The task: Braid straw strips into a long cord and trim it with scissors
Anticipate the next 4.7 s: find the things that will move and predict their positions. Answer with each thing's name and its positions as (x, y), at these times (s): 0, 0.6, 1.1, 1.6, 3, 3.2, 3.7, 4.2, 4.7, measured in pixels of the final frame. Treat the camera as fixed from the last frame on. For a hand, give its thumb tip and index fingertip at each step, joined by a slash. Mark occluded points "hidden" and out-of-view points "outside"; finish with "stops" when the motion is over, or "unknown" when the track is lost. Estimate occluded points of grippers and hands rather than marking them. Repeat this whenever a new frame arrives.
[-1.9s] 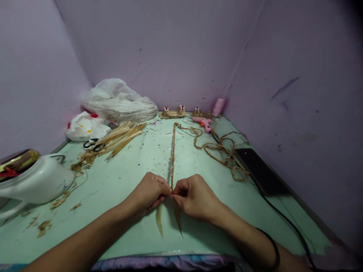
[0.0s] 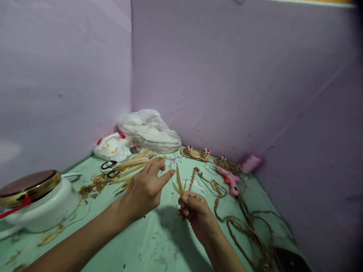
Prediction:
braided straw cord: (191, 184) (193, 187) (196, 186) (192, 213) (192, 216) (191, 217) stops
left hand: (159, 180)/(173, 174) (168, 221)/(177, 218) (184, 193)/(178, 195) (186, 195)/(181, 198) (188, 195)/(187, 196) (185, 191)/(184, 191) (183, 194)/(187, 197) (182, 190)/(182, 194) (180, 193)/(179, 197)
right hand: (184, 196)/(185, 203) (178, 206)/(178, 208) (181, 203)/(183, 205) (188, 193)/(190, 194) (184, 194)/(186, 193) (185, 193)/(185, 191) (186, 195)/(186, 195) (184, 195)/(184, 194) (185, 195)/(183, 197)

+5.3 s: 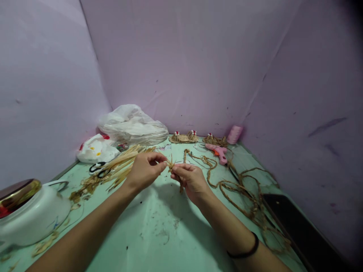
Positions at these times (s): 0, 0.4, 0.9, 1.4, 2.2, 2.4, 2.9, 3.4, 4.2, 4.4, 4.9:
left hand: (168, 164)/(168, 165) (170, 168)/(172, 171) (173, 164)/(171, 167) (173, 170)/(176, 172) (167, 168)/(170, 168) (167, 170)/(171, 172) (169, 170)/(172, 173) (169, 168)/(174, 171) (168, 169)/(169, 174) (169, 170)/(170, 175) (168, 168)/(175, 170)

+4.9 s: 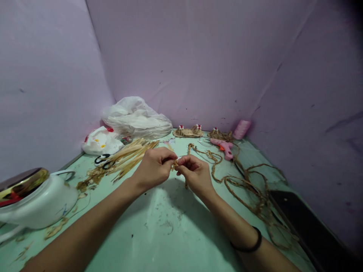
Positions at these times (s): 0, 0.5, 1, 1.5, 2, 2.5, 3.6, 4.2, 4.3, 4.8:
left hand: (172, 161)/(180, 163) (173, 164)/(175, 169) (163, 153)/(165, 157) (161, 150)/(162, 155) (160, 145)/(163, 142) (168, 155)/(172, 160) (164, 154)/(164, 160) stops
right hand: (176, 166)/(179, 165) (175, 167)/(178, 167) (176, 165)/(179, 164) (175, 164)/(178, 159) (180, 160)/(181, 157) (178, 161)/(179, 159) (178, 163)/(178, 164) (179, 163)/(180, 164) (178, 162)/(177, 164) (176, 162)/(173, 168)

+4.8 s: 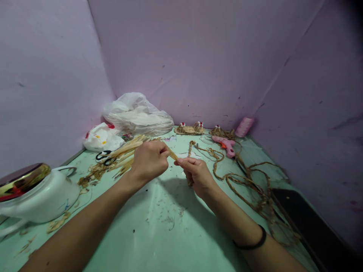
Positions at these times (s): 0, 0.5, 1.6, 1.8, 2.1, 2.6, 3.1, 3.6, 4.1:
braided straw cord: (189, 182) (193, 149) (191, 148) (193, 147) (194, 148) (193, 154) (190, 154) (192, 173) (192, 178)
left hand: (166, 152)/(167, 158) (158, 133)/(155, 141) (172, 150)/(170, 156) (159, 137)/(156, 131) (169, 157)/(177, 156) (165, 170)/(164, 181) (162, 178)/(156, 187) (162, 206)/(153, 219) (175, 228)/(166, 241)
right hand: (178, 159)/(175, 165) (184, 154)/(179, 158) (181, 154)/(175, 162) (182, 154)/(177, 161) (177, 160)/(176, 169) (174, 171)/(173, 179) (172, 172)/(169, 174) (210, 162)/(210, 169) (187, 194)/(191, 212)

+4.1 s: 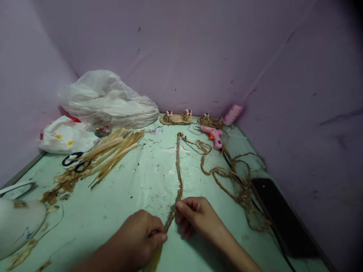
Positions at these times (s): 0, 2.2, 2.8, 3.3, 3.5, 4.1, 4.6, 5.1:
braided straw cord: (180, 180) (180, 172) (193, 195) (182, 203) (178, 204) (152, 209) (138, 192) (94, 190)
left hand: (164, 236)/(156, 251) (163, 209)/(162, 216) (158, 188)/(161, 193) (171, 171)/(165, 179) (170, 171)/(170, 180) (163, 172)/(153, 180) (142, 158)/(138, 165) (106, 148)/(94, 152)

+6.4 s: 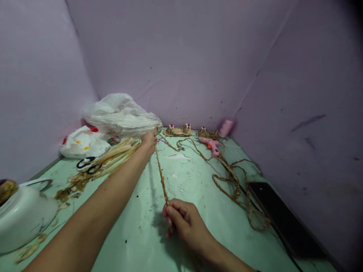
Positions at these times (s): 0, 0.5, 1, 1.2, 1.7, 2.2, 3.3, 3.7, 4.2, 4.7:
braided straw cord: (160, 170) (156, 169) (162, 170) (161, 176) (165, 172) (162, 171) (182, 162) (181, 162) (182, 164) (180, 166)
black-handled scissors: (91, 165) (91, 165) (91, 165) (91, 165) (91, 165) (91, 165) (91, 165) (100, 157) (95, 146) (111, 143)
left hand: (160, 131)/(158, 132) (151, 127)/(149, 127) unknown
right hand: (165, 207)/(165, 221) (166, 207)/(160, 212) (171, 206)/(162, 212) (173, 208)/(163, 204) (172, 206)/(167, 206) (171, 206)/(168, 200) (191, 188)/(191, 183) (189, 189)/(189, 184) (188, 189)/(186, 185) (183, 191)/(182, 188)

